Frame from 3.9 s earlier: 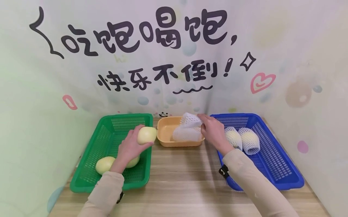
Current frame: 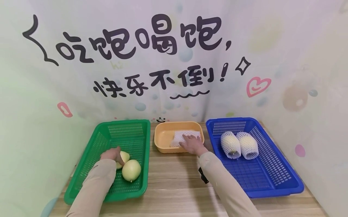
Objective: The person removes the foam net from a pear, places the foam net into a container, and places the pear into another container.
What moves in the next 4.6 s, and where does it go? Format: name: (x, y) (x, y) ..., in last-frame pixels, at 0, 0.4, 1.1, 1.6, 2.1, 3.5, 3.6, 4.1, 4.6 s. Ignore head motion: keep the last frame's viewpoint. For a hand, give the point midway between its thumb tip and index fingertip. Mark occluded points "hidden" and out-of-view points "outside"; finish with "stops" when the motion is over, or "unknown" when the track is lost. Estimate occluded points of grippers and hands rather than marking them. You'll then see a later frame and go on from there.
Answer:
white foam net: (231, 146) (231, 146) (231, 146) (231, 146) (230, 146) (226, 142) stops
left hand: (121, 155) (123, 155) (134, 140) (151, 138) (155, 150) stops
right hand: (181, 139) (181, 137) (193, 123) (216, 117) (227, 130) (225, 142) stops

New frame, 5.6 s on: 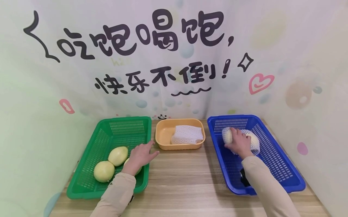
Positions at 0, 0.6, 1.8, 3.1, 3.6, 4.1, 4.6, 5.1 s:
pale yellow pear: (229, 136) (229, 132) (221, 127) (201, 132) (196, 135) (192, 140) (188, 143) (184, 147)
white foam net: (228, 135) (227, 131) (220, 126) (200, 131) (194, 135) (191, 139) (187, 142) (183, 146)
right hand: (228, 136) (228, 132) (220, 127) (201, 133) (195, 136) (191, 139) (188, 143) (184, 147)

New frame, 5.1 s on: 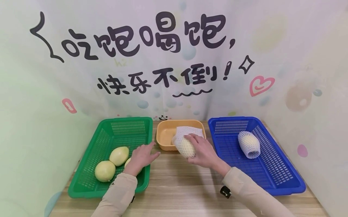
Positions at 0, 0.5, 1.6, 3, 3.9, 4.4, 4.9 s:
pale yellow pear: (185, 147) (181, 152) (178, 157) (178, 160) stops
white foam net: (184, 146) (179, 152) (177, 157) (177, 160) (181, 162) stops
left hand: (157, 148) (157, 148) (158, 149) (158, 148) (178, 159) stops
right hand: (185, 147) (181, 152) (178, 158) (179, 160) (184, 161) stops

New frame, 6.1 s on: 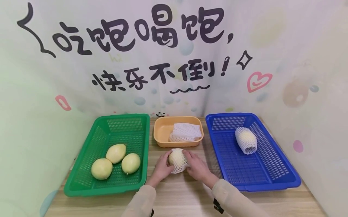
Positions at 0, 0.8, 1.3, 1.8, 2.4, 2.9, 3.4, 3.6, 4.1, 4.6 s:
pale yellow pear: (177, 159) (177, 160) (176, 160) (176, 160) (176, 160) (176, 161) (177, 162) (178, 162) (158, 146) (142, 135)
white foam net: (179, 161) (181, 162) (180, 163) (182, 162) (183, 163) (184, 162) (187, 155) (188, 148) (183, 131) (182, 120)
left hand: (172, 158) (177, 158) (177, 159) (177, 159) (178, 160) (177, 160) (178, 161) (178, 160) (159, 144) (143, 133)
right hand: (185, 158) (184, 158) (181, 160) (186, 158) (187, 159) (187, 158) (192, 148) (193, 140) (193, 126) (190, 115)

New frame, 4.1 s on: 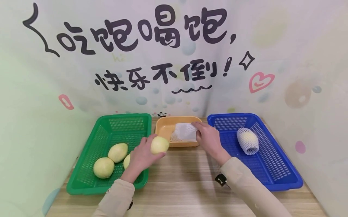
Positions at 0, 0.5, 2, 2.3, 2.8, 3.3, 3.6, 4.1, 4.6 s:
pale yellow pear: (160, 145) (144, 134) (128, 134) (126, 138) (131, 142) (137, 144) (138, 146) (139, 148) (134, 150)
white foam net: (185, 131) (184, 119) (171, 115) (169, 119) (167, 134) (172, 132) stops
left hand: (161, 144) (145, 132) (128, 133) (126, 137) (131, 141) (137, 143) (137, 145) (138, 146) (146, 133)
right hand: (195, 126) (192, 114) (178, 110) (175, 116) (169, 133) (168, 138) (168, 139) (168, 138) (174, 126)

